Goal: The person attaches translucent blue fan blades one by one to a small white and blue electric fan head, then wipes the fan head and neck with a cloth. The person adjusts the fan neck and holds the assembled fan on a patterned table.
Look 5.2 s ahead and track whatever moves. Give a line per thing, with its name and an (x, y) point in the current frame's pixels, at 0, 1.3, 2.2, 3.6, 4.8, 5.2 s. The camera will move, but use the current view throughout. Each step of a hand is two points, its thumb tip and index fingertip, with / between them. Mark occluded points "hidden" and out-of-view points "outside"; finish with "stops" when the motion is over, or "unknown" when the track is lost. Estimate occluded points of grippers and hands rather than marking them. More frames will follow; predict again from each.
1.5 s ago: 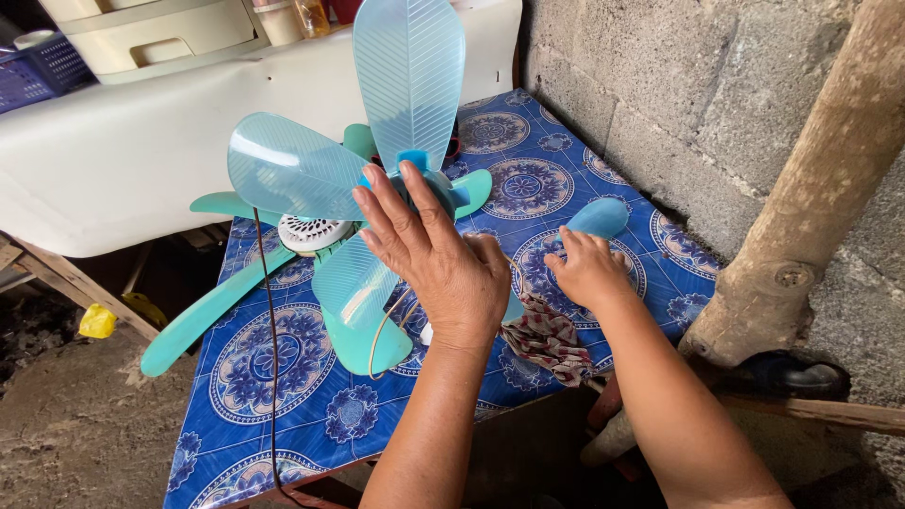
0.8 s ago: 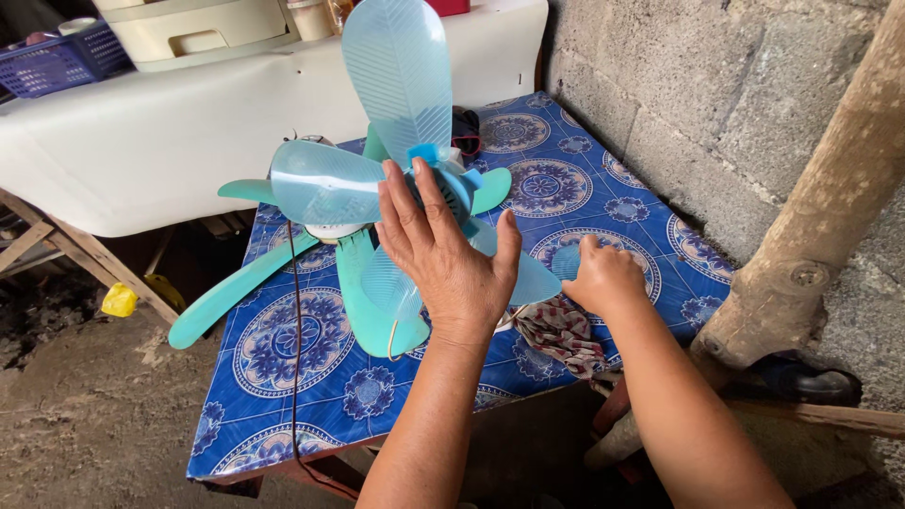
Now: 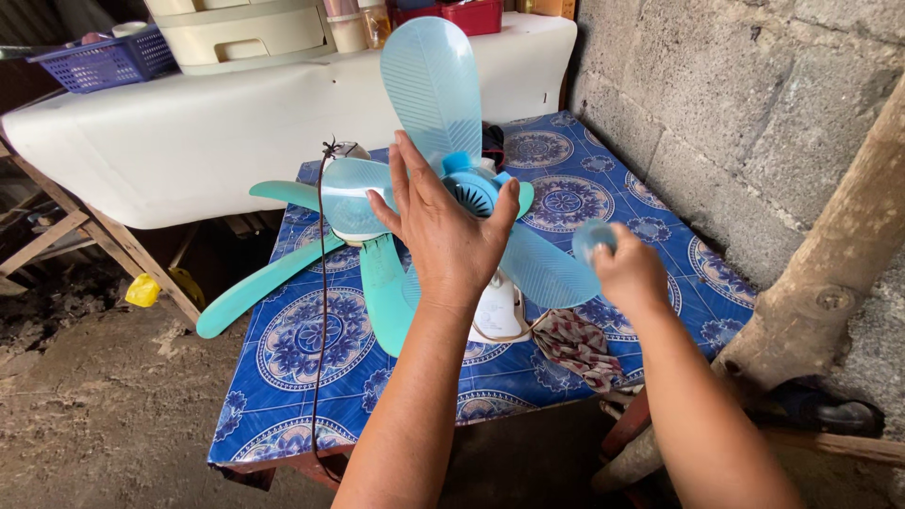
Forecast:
white and blue electric fan: (467, 201) (466, 198) (457, 201) (462, 206) (446, 232) (441, 233)
translucent blue fan blade: (594, 242) (583, 139) (568, 155) (572, 155) (544, 207) (534, 171)
left hand: (516, 188)/(394, 139) (465, 166)/(400, 128) (459, 168)/(399, 128) (464, 221)/(452, 139) (437, 247)/(397, 177) (467, 294)/(378, 235)
right hand: (598, 250)/(603, 237) (586, 131)/(645, 89) (573, 144)/(634, 110) (576, 151)/(639, 121) (498, 273)/(495, 256) (519, 280)/(516, 257)

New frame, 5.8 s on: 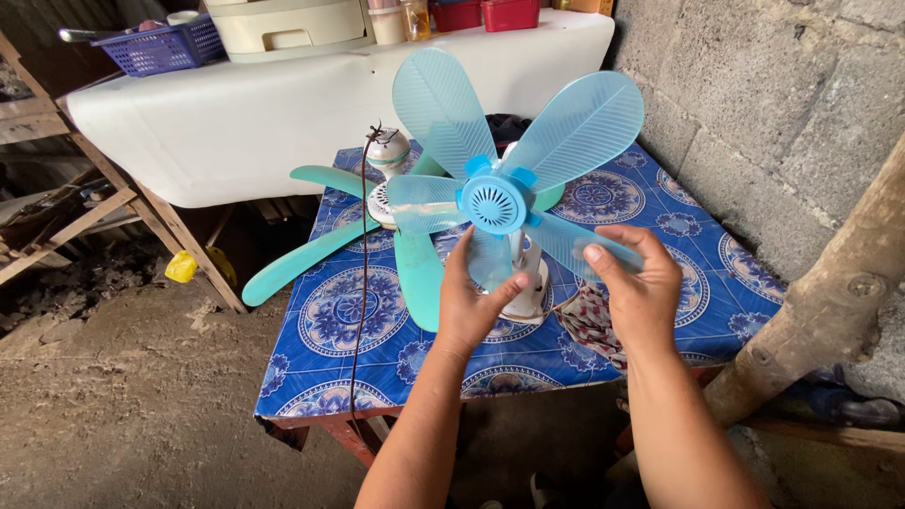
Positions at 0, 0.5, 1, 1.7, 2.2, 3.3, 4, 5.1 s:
white and blue electric fan: (493, 206) (492, 211) (529, 218) (530, 226) stops
translucent blue fan blade: (577, 131) (573, 136) (607, 118) (604, 124) (622, 145) (616, 138) (566, 110) (606, 122)
red checked and grey cloth: (591, 321) (591, 321) (591, 321) (591, 321) (591, 321) (591, 321) (591, 321) (580, 302)
left hand: (526, 283)/(471, 231) (477, 225)/(503, 224) (508, 245)/(517, 243) (516, 284)/(513, 266) (516, 287)/(514, 275) stops
right hand: (590, 250)/(601, 233) (590, 249)/(590, 245) (629, 206)/(627, 209) (508, 272)/(552, 203) (538, 283)/(549, 268) (562, 274)/(601, 222) (586, 276)/(590, 249) (587, 314)/(582, 293)

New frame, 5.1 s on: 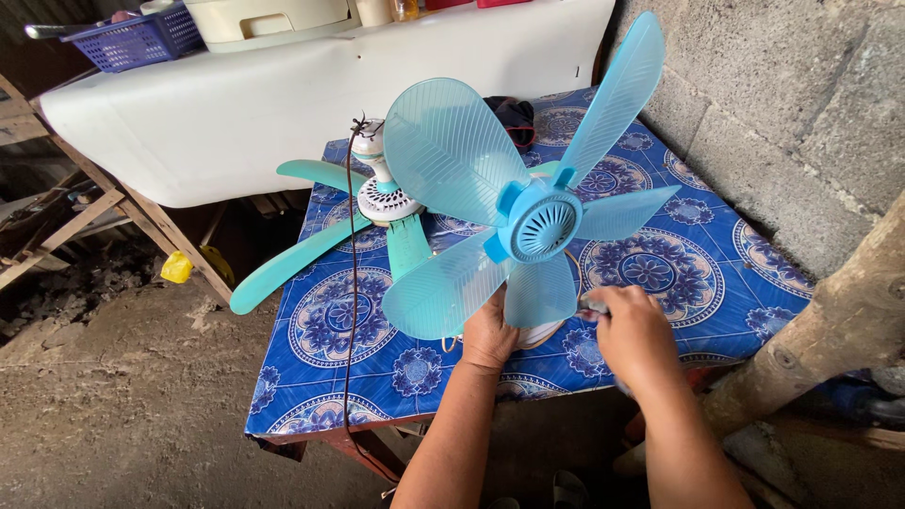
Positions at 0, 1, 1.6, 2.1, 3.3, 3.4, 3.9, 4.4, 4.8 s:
white and blue electric fan: (537, 223) (540, 211) (544, 213) (547, 206) (539, 217) (540, 220) (542, 226) (532, 237) (517, 234)
translucent blue fan blade: (615, 102) (614, 94) (628, 108) (618, 88) (621, 99) (624, 99) (629, 104) (618, 116) (617, 125)
red checked and grey cloth: (591, 310) (568, 295) (552, 357) (556, 358) (558, 337) (559, 328) (551, 322) (577, 296) (574, 292)
left hand: (519, 293)/(520, 279) (501, 282)/(532, 288) (504, 292)/(506, 274) (513, 253)/(512, 244) (535, 267)/(542, 253) (523, 255)/(542, 245) (538, 271)/(552, 263) (526, 269)/(546, 265) (507, 243)/(529, 237)
right hand: (598, 316)/(591, 293) (531, 319)/(528, 302) (534, 296)/(537, 280) (536, 318)/(544, 292) (537, 279)/(541, 262) (532, 273)/(530, 266) (524, 262)/(517, 260) (514, 234)/(511, 222) (524, 242)/(519, 235)

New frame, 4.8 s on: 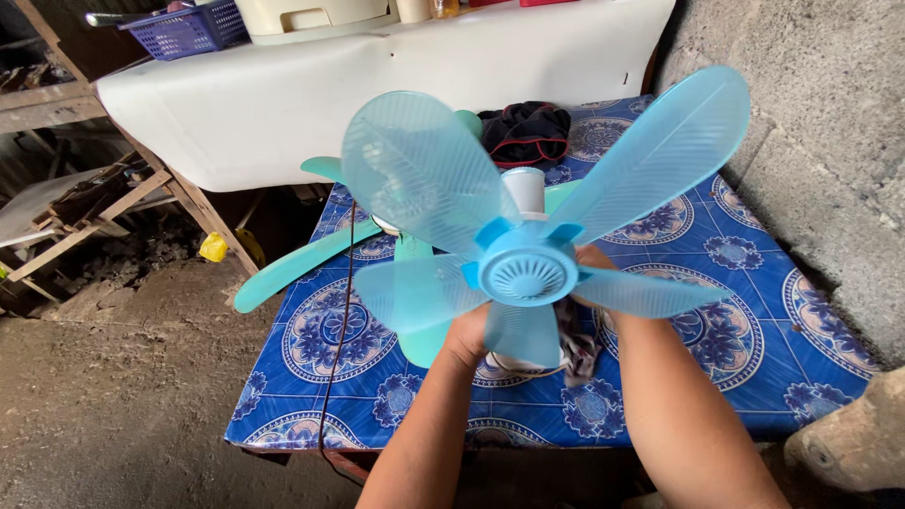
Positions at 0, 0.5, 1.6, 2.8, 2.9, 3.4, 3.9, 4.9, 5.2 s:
white and blue electric fan: (527, 266) (514, 260) (510, 218) (511, 214) (517, 220) (527, 212) (527, 214) (526, 212) (511, 210)
translucent blue fan blade: (658, 153) (643, 156) (543, 111) (509, 100) (523, 103) (513, 100) (530, 106) (499, 103) (485, 94)
red checked and grey cloth: (577, 351) (587, 325) (556, 318) (557, 289) (562, 290) (571, 297) (568, 299) (645, 222) (548, 289)
left hand: (514, 275)/(541, 270) (539, 302)/(546, 286) (460, 256)/(504, 254) (540, 294)/(539, 279) (543, 292)/(545, 277) (552, 294)/(554, 266) (554, 297)/(558, 265) (551, 298)/(554, 282) (497, 255)/(527, 264)
right hand: (536, 275)/(533, 265) (571, 227)/(559, 232) (572, 224)/(571, 235) (543, 240)/(547, 209) (548, 234)/(551, 204) (589, 221)/(575, 201) (588, 222)/(576, 207) (647, 213)/(660, 166) (515, 197)/(518, 168)

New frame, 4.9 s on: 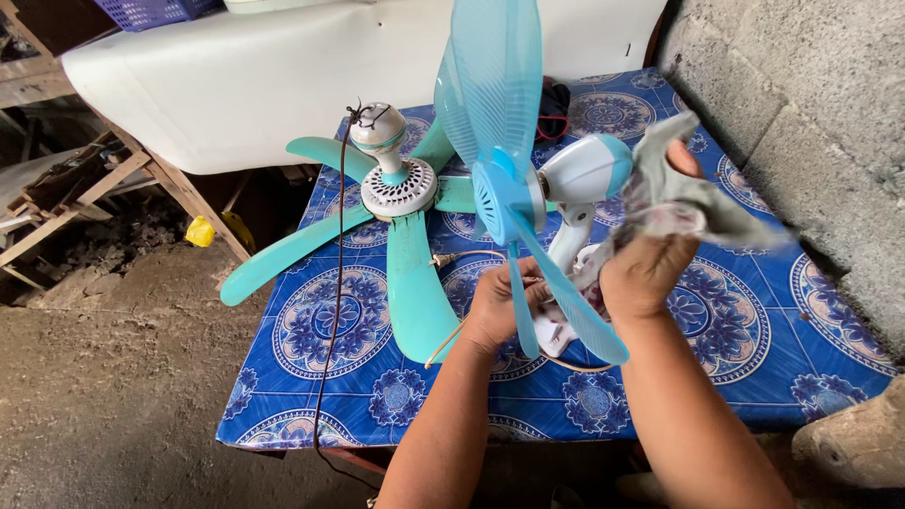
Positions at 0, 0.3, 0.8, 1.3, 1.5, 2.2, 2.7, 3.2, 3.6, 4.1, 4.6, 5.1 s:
white and blue electric fan: (526, 198) (510, 196) (507, 196) (511, 195) (508, 196) stops
translucent blue fan blade: (496, 78) (481, 68) (491, 58) (545, 56) (534, 57) (495, 47) (500, 47) (490, 51) (485, 54) (479, 53) (472, 57) (461, 61)
red checked and grey cloth: (662, 212) (544, 322) (520, 373) (503, 372) (511, 361) (529, 409) (561, 327) (558, 353) (558, 339) (548, 339) (564, 334) (564, 332)
left hand: (553, 289)/(556, 272) (495, 245)/(527, 253) (485, 274)/(506, 228) (509, 278)/(497, 227) (503, 282)/(498, 228) (498, 272)/(502, 231) (503, 274)/(500, 230) (504, 273)/(505, 234) (502, 271)/(508, 232) (503, 269)/(511, 236) stops
right hand: (666, 203)/(679, 148) (518, 186)/(520, 153) (527, 138)/(553, 153) (573, 124)/(580, 157) (592, 112)/(588, 158) (547, 167)/(563, 153) (564, 117)/(565, 117) (544, 142)/(567, 153) (552, 137)/(573, 149) (556, 151)/(577, 145) (524, 201)/(581, 144) (527, 214)/(582, 142)

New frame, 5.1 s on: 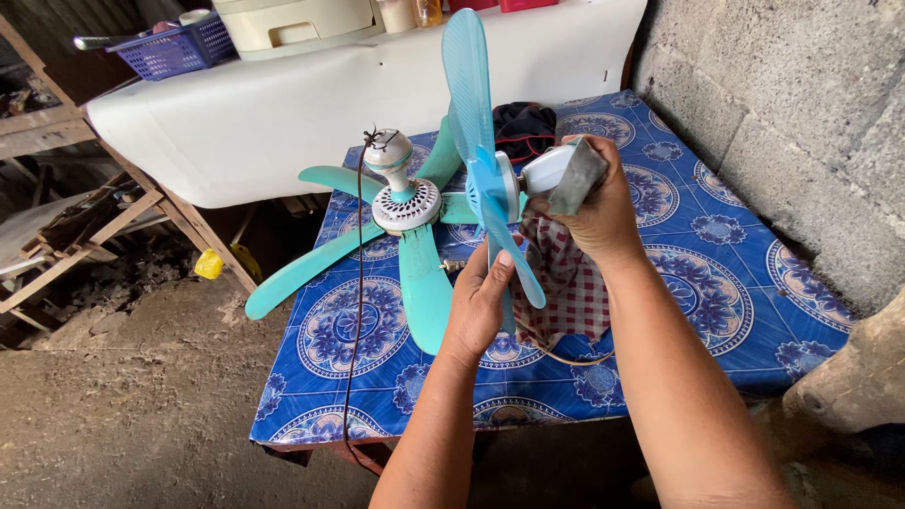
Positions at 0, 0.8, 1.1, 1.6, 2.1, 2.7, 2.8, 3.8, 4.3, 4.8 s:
white and blue electric fan: (506, 191) (509, 195) (511, 198) (481, 210) (489, 204) (521, 195) (513, 194) (517, 206) (530, 200) (527, 200)
translucent blue fan blade: (468, 85) (469, 88) (474, 88) (399, 129) (408, 121) (463, 89) (446, 94) (478, 79) (500, 79) (501, 83)
red checked and grey cloth: (566, 266) (562, 282) (566, 275) (587, 297) (699, 312) (643, 364) stops
left hand: (508, 251)/(513, 233) (513, 255)/(510, 233) (520, 260)/(499, 226) (488, 250)/(475, 255) (484, 243)/(486, 237) (516, 239)/(503, 236) (509, 247)/(494, 242) (563, 282)/(557, 262) (559, 287)/(563, 262) (559, 290)/(560, 262)
right hand: (527, 206)/(568, 145) (538, 211)/(541, 192) (617, 199)/(587, 203) (628, 243)/(633, 223) (758, 202)/(757, 164) (626, 314)/(608, 268) (622, 307)/(610, 237) (554, 232)/(572, 189) (566, 218)/(579, 176) (564, 220)/(576, 176)

